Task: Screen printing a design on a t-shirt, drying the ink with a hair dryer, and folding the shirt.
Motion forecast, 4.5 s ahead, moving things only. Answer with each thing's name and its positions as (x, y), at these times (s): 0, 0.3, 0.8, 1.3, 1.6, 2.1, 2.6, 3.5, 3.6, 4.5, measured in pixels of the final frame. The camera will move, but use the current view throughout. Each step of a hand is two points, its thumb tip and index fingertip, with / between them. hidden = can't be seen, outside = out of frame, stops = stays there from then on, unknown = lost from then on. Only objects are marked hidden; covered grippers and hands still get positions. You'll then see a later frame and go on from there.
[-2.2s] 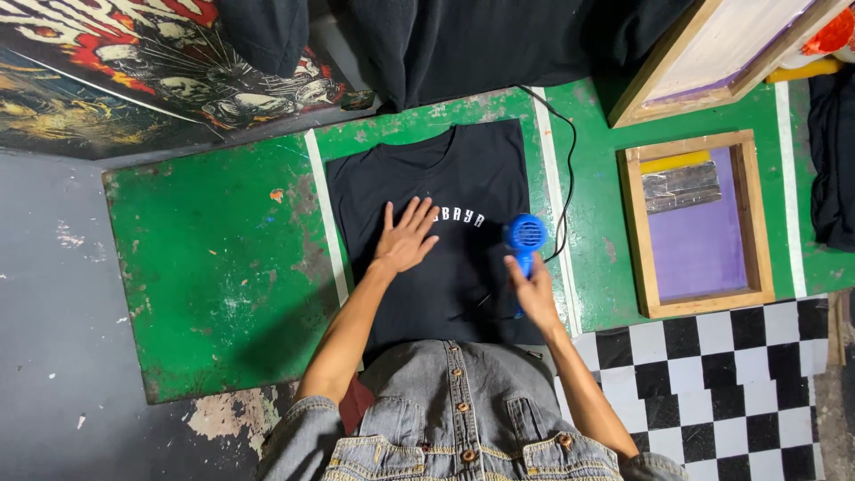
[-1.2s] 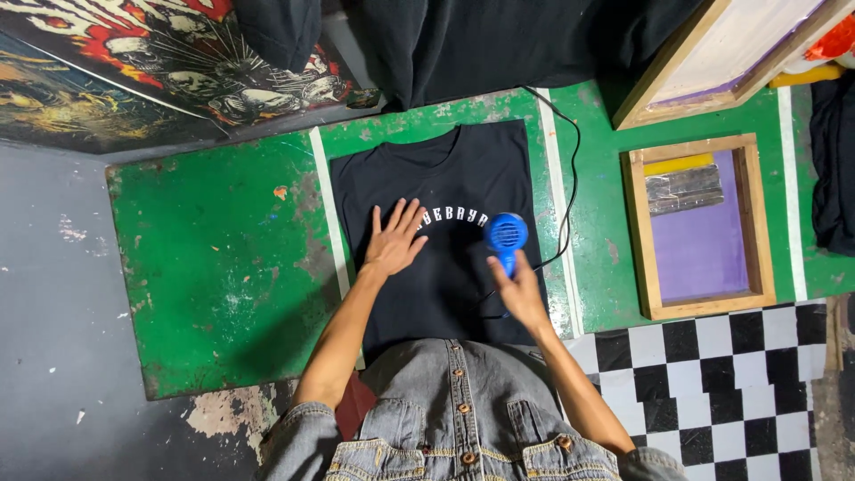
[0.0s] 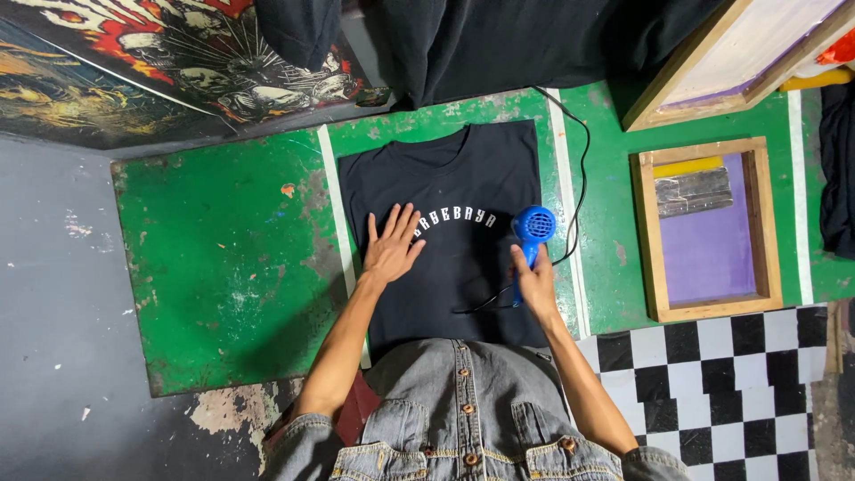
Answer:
blue and white hair dryer: (533, 231) (444, 254) (504, 236) (434, 255) (432, 259) (455, 245) (423, 267) (402, 278) (409, 274) (414, 274)
left hand: (423, 243)/(419, 214) (438, 272)/(437, 252) (415, 245)/(409, 214) (441, 282)/(435, 255) (430, 273)/(429, 240) (421, 270)/(418, 239) (428, 283)/(425, 259) (450, 282)/(451, 250) (445, 275)/(445, 245) (466, 283)/(471, 251)
right hand: (512, 248)/(516, 256) (433, 279)/(440, 282) (485, 257)/(489, 263) (424, 282)/(431, 283) (424, 285)/(432, 286) (441, 268)/(447, 273) (416, 291)/(424, 291) (399, 302)/(409, 303) (401, 302)/(411, 298) (412, 298)/(419, 299)

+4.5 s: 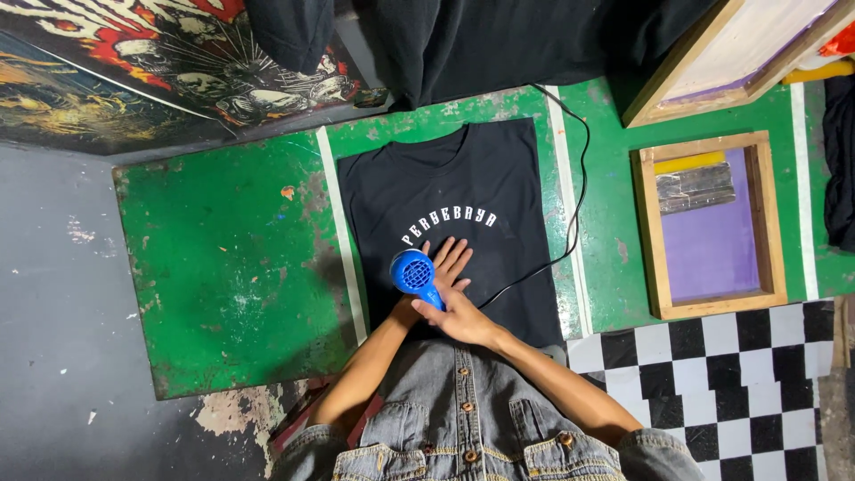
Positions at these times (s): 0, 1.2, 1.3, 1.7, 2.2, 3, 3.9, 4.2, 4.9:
blue and white hair dryer: (414, 275) (464, 251) (496, 238) (549, 221) (565, 158) (593, 95) (595, 107) stops
black t-shirt with PERSEBAYA print: (448, 231) (448, 231) (448, 231) (448, 231) (448, 231) (448, 231) (439, 248) (445, 266) (557, 437)
left hand: (468, 283)/(472, 251) (490, 309)/(481, 288) (493, 308)/(482, 293) (518, 325)/(512, 312) (549, 238)/(543, 231) (575, 187)/(574, 171) (383, 299)/(368, 297) (386, 308)/(381, 313) (435, 455)/(437, 454)
right hand: (413, 299)/(420, 300) (461, 276)/(472, 267) (487, 263)/(499, 259) (539, 247)/(554, 238) (557, 184)/(575, 175) (575, 132)/(607, 111) (514, 283)/(523, 285) (519, 308)/(519, 307) (694, 459)/(689, 449)

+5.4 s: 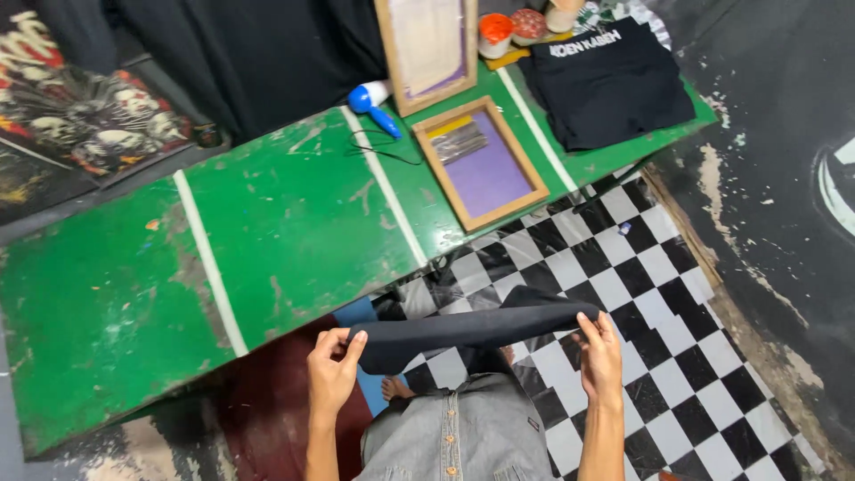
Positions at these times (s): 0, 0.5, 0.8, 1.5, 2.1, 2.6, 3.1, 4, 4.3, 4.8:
black t-shirt with PERSEBAYA print: (474, 329) (650, 259) (684, 207) (713, 112) (644, 58) (603, 91) (597, 87) hidden hidden hidden
stack of black printed t-shirts: (608, 87) (608, 87) (608, 87) (608, 87) (608, 87) (608, 87) (608, 87) (602, 136) (630, 195) (588, 263)
left hand: (360, 337)/(361, 343) (547, 237)/(541, 249) (588, 194)/(584, 196) (636, 115)/(640, 127) (582, 32)/(571, 31) (603, 104)/(577, 97) (602, 109)/(573, 107) (607, 187)/(580, 164) (598, 234)/(572, 209) (565, 324)/(537, 302)
right hand: (580, 317)/(583, 312) (767, 264)/(764, 268) (806, 206)/(800, 202) (817, 96)/(832, 100) outside (636, 45)/(648, 46) (637, 46)/(636, 34) (708, 107)/(699, 91) (760, 180)/(754, 170) (719, 231)/(702, 220)

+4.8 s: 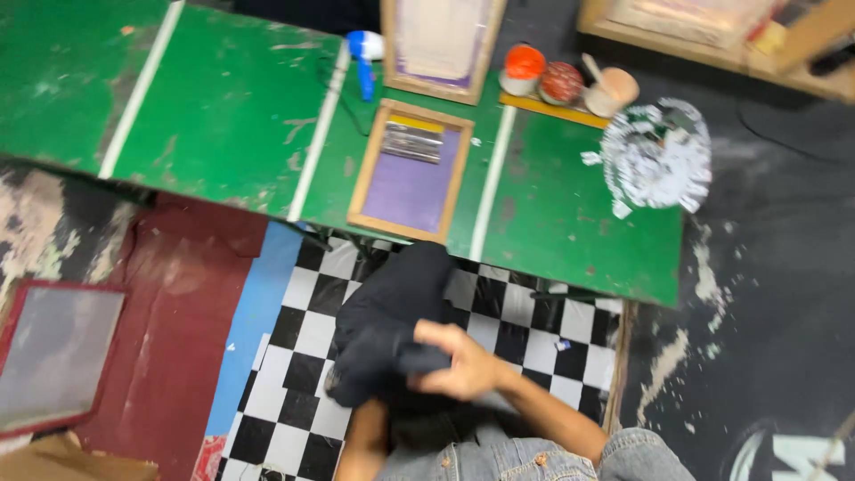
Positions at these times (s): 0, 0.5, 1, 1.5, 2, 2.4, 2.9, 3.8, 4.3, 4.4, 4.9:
stack of black printed t-shirts: (394, 327) (262, 294) (109, 202) outside (18, 67) stops
black t-shirt with white picture print: hidden hidden hidden hidden outside outside (7, 59) (190, 103) (138, 97) (141, 102) (97, 27)
left hand: (353, 364)/(351, 328) (243, 369)/(231, 341) (132, 276)/(119, 257) outside outside outside/(21, 122) (3, 73)/(33, 70) (74, 35)/(72, 44) (127, 100)/(132, 81) (119, 101)/(122, 66) outside
right hand: (412, 379)/(408, 357) (258, 242)/(270, 236) (107, 148)/(119, 135) outside outside outside outside/(28, 12) (278, 166)/(282, 178) (111, 84)/(99, 51) (113, 72)/(110, 60) (120, 27)/(120, 15)

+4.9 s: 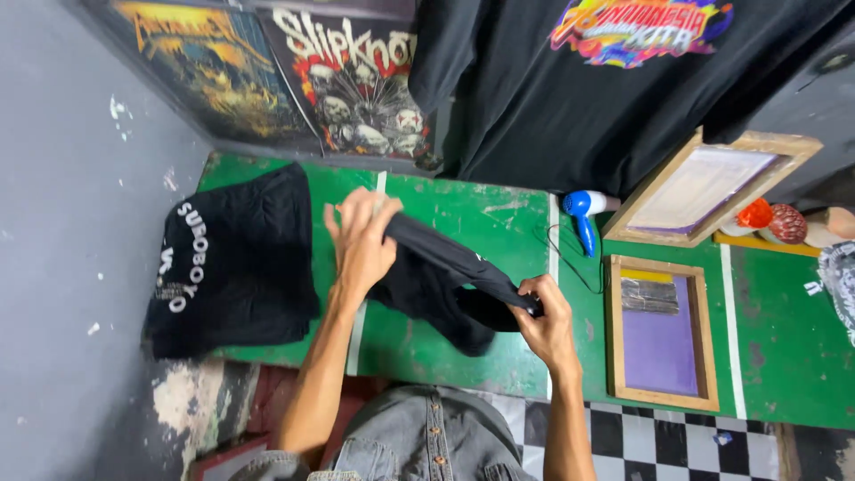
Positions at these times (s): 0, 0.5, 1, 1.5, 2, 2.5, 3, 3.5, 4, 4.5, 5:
black t-shirt with white picture print: (444, 281) (446, 307) (452, 266) (432, 269) (416, 243) (431, 276) (436, 276) (444, 270) (438, 251) (451, 233) (464, 234)
left hand: (390, 241)/(405, 214) (453, 298)/(464, 282) (394, 176)/(403, 167) (442, 202)/(438, 195) (393, 155)/(379, 137) (427, 216)/(414, 214) (453, 246)/(453, 231) (444, 245)/(452, 219) (437, 157)/(433, 137) (420, 200)/(420, 196) (461, 217)/(447, 187)
right hand: (508, 298)/(520, 292) (477, 290)/(474, 296) (510, 244)/(514, 217) (436, 236)/(451, 214) (455, 243)/(463, 254) (473, 260)/(479, 274) (470, 255)/(469, 256) (480, 236)/(479, 236) (473, 224)/(473, 196) (477, 220)/(514, 161) (493, 210)/(536, 170)

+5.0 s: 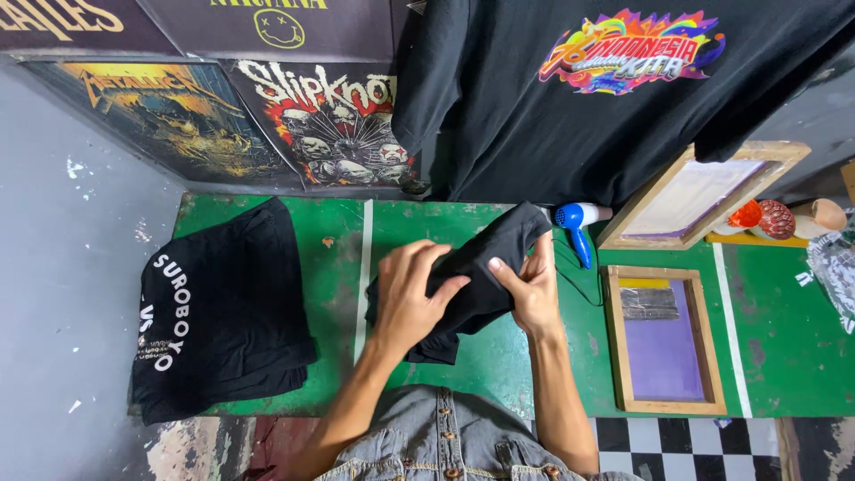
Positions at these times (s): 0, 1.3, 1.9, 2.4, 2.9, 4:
black t-shirt with white picture print: (468, 283) (490, 350) (511, 333) (518, 351) (512, 358) (523, 436)
left hand: (466, 276)/(449, 246) (480, 322)/(509, 362) (465, 379)/(459, 390) (479, 371)/(483, 383) (446, 408)/(443, 415) outside
right hand: (496, 257)/(536, 209) (514, 324)/(489, 322) (477, 383)/(490, 368) (493, 379)/(506, 372) (532, 408)/(537, 409) outside

